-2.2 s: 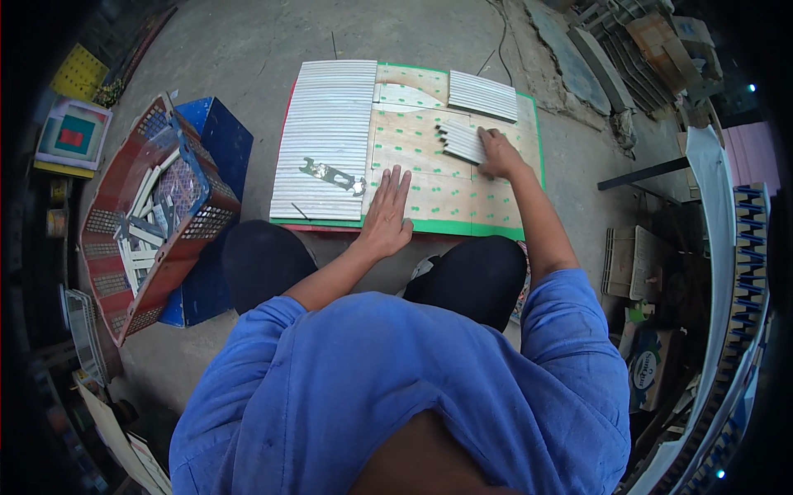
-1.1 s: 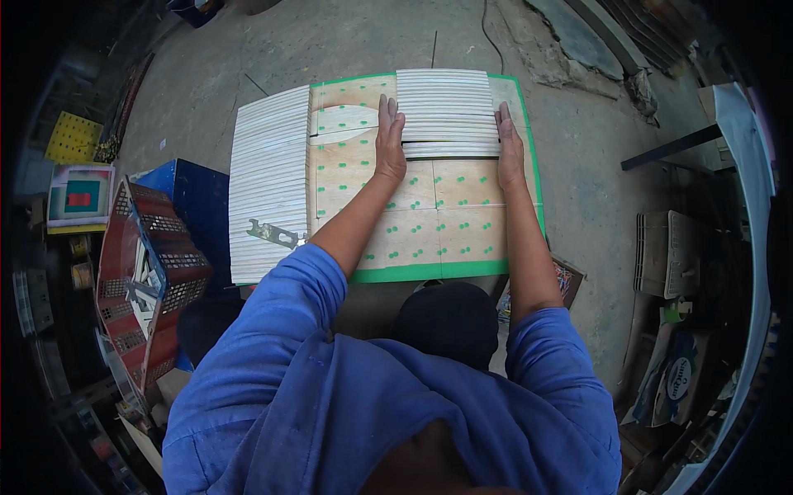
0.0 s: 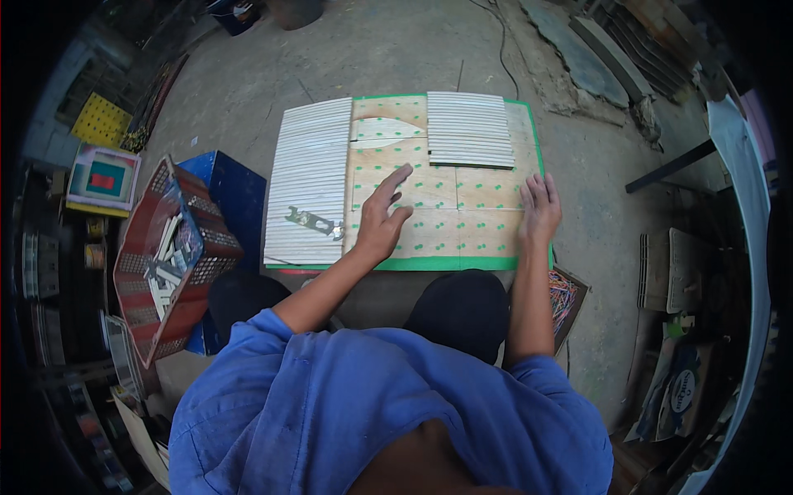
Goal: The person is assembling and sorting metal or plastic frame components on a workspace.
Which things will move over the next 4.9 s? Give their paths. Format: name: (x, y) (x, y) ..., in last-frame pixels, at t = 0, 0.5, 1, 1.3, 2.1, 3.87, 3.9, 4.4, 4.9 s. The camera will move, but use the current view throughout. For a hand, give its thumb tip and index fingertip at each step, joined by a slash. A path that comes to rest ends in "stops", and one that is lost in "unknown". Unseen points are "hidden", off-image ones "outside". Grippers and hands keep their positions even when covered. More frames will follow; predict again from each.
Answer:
left hand: (409, 211)/(410, 170) (271, 247)/(270, 216) (213, 261)/(206, 236) (213, 262)/(206, 238) (194, 272)/(206, 231) (133, 488)/outside (135, 491)/outside outside outside
right hand: (543, 184)/(547, 175) outside outside outside outside (355, 287)/(345, 282) (354, 286)/(343, 282) (345, 293)/(336, 291) (330, 298)/(326, 296)

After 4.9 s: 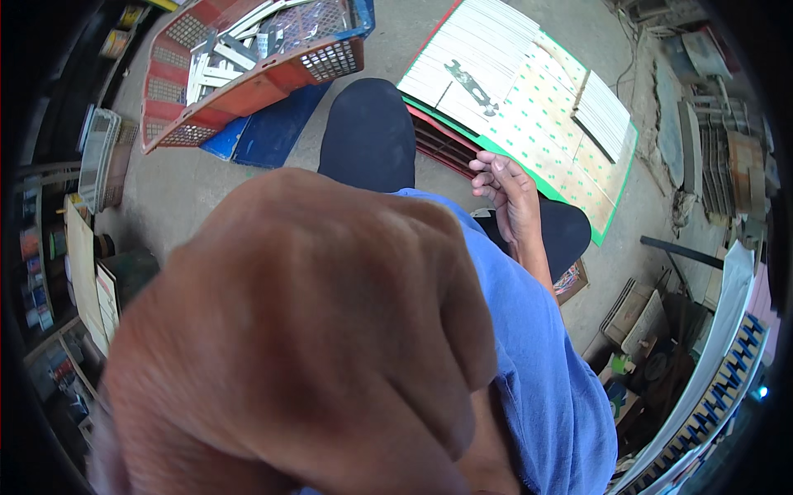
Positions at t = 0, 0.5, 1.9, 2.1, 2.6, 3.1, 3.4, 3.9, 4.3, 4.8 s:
large bundle of white and gray strips: (228, 54) hidden (231, 71) (229, 74) (231, 77) (235, 67) (231, 68) (243, 65) (244, 69) (242, 63)
left hand: outside (157, 42)/(212, 10) (212, 57)/(213, 69) (212, 60)/(213, 72) (212, 57)/(218, 69) (217, 54)/(222, 71) (217, 52)/(224, 66) (217, 55)/(223, 72) (207, 51)/(227, 70) (225, 45)/(237, 56)
right hand: (500, 161)/(482, 157) (450, 115)/(441, 113) (230, 94)/(215, 69) (241, 104)/(208, 84) (241, 98)/(210, 72) (249, 90)/(231, 60) (247, 88)/(225, 54) (242, 76)/(260, 42) (236, 68)/(260, 42) (214, 61)/(243, 45)

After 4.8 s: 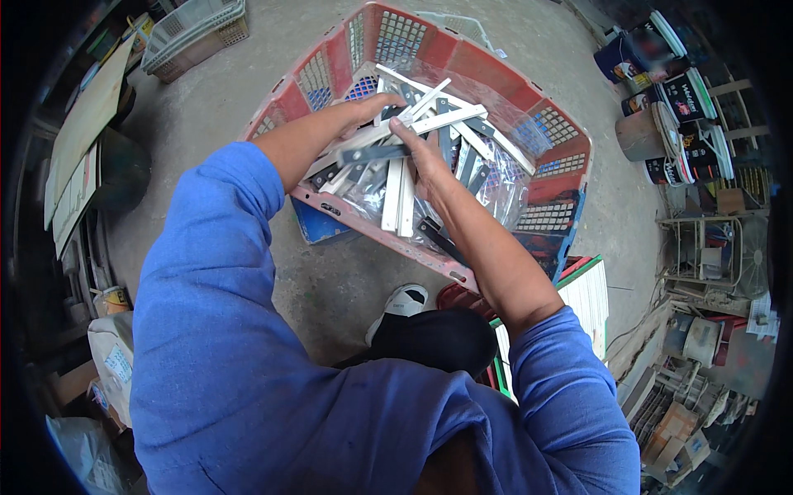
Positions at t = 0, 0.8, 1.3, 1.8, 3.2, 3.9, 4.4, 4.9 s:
large bundle of white and gray strips: (396, 136) (436, 92) (454, 111) (464, 131) (561, 352) (564, 368) stops
small stack of white and gray strips: hidden hidden hidden hidden hidden (565, 373) (523, 380) (526, 390)
left hand: (406, 104)/(396, 118) (443, 45)/(455, 65) (462, 64)/(476, 86) (486, 79)/(496, 106) (594, 346)/(581, 352) (549, 388)/(558, 376) (522, 378)/(520, 388) (526, 390)/(534, 381)
right hand: (390, 125)/(417, 122) (415, 89)/(476, 57) (428, 127)/(498, 76) (467, 120)/(488, 100) (575, 357)/(573, 350) (561, 374)/(568, 375) (550, 376)/(558, 378) (519, 406)/(532, 402)

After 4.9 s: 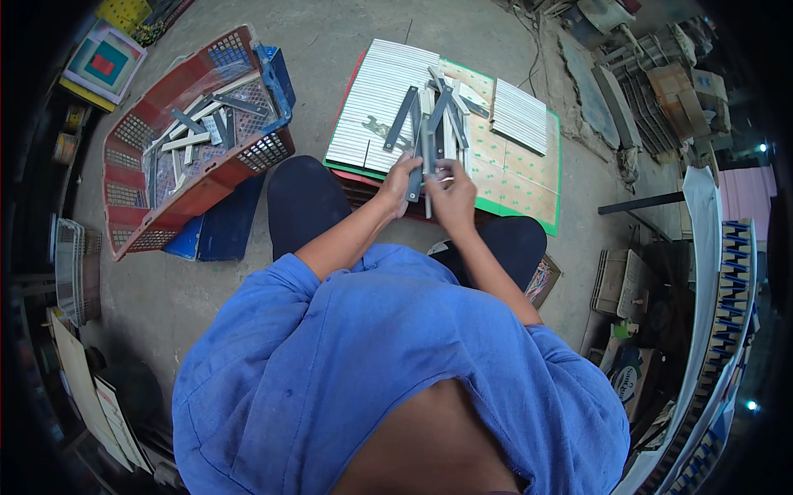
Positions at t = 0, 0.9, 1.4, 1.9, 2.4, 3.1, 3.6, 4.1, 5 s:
small stack of white and gray strips: (423, 163) (412, 176) (415, 187) (414, 175) (469, 157) (503, 175) (516, 153) stops
dark gray strip: (400, 119) (400, 119) (410, 113) (412, 160) hidden hidden hidden hidden hidden
left hand: (422, 163)/(427, 152) (411, 161)/(424, 162) (417, 180)/(422, 176) (403, 164)/(424, 167) (456, 138)/(475, 139) (486, 174)/(477, 148) (490, 152)/(480, 121) (485, 141)/(472, 122) (489, 149)/(485, 126)
right hand: (432, 178)/(442, 165) (413, 182)/(419, 166) (401, 110)/(416, 100) (416, 184)/(422, 163) (464, 173)/(478, 142) (518, 199)/(523, 178) (529, 171)/(551, 156) (524, 166)/(543, 158) (530, 167)/(542, 159)

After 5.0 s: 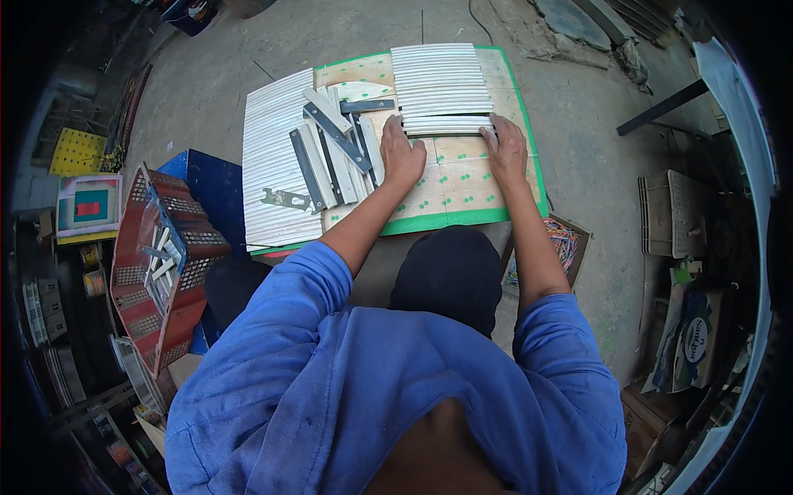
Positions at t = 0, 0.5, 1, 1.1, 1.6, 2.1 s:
white and gray strip: (327, 109) (327, 109) (327, 109) (327, 109) (326, 88) (343, 123)
left hand: (414, 142)/(397, 115) (411, 141)/(388, 106) (345, 200)/(330, 150) (301, 192)/(282, 148) (289, 198)/(279, 163) (333, 199)/(332, 167)
right hand: (481, 134)/(493, 115) (491, 134)/(497, 97) (435, 97)/(424, 81) (380, 100)/(372, 93) (355, 98)/(352, 86) (360, 142)/(369, 127)

